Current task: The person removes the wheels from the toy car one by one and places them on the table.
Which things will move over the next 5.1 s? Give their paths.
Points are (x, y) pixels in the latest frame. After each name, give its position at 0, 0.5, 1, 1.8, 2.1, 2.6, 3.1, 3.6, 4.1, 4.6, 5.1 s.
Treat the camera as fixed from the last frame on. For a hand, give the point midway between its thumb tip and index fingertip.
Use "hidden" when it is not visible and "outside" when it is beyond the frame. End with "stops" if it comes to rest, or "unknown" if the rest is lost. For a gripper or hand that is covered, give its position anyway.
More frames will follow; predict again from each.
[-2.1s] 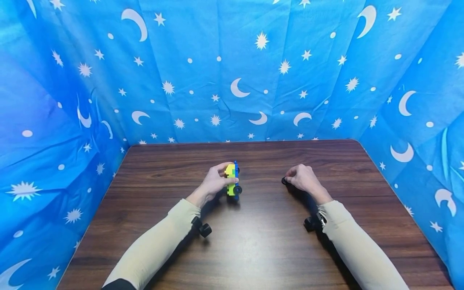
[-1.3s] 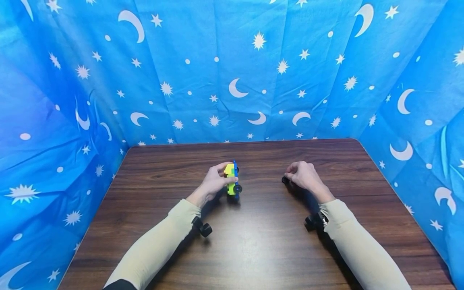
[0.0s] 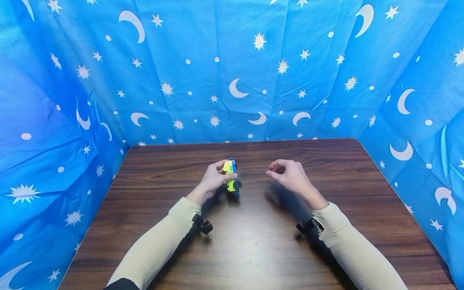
right hand: (271, 171) (263, 175) (256, 177) (248, 181) (247, 182) stops

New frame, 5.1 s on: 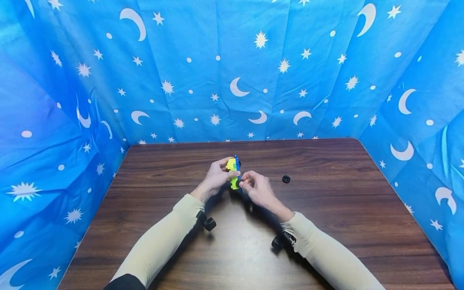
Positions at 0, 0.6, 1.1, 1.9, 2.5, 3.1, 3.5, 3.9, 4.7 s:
black toy wheel: (241, 182) (242, 182) (240, 181) (243, 179) (249, 173) (253, 169) (256, 166) (259, 164) (267, 161)
right hand: (244, 182) (245, 183) (245, 182) (247, 178) (253, 172) (258, 167) (261, 164) (265, 161) (273, 159)

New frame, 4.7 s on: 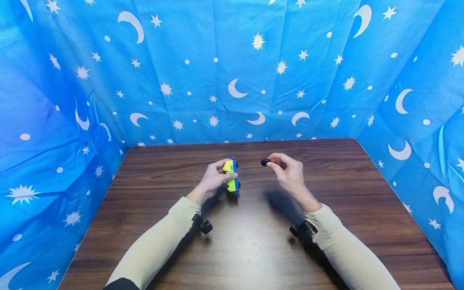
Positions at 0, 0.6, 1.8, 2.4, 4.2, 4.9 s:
black toy wheel: (265, 162) (271, 163) (277, 167) (278, 170) (279, 180) (279, 182)
right hand: (271, 160) (276, 161) (282, 165) (283, 168) (284, 178) (284, 181)

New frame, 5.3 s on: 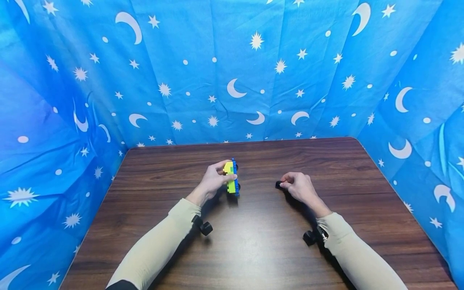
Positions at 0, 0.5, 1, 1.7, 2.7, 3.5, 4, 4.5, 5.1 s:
right hand: (284, 183) (284, 183) (284, 182) (284, 181) (284, 179) (284, 180) (284, 178) (280, 173) (274, 170)

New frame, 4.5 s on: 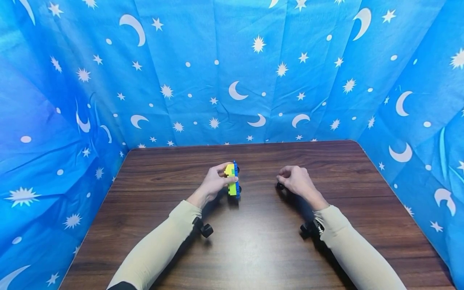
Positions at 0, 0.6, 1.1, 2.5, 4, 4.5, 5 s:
right hand: (281, 175) (274, 172) (266, 174) (249, 180) (245, 181) stops

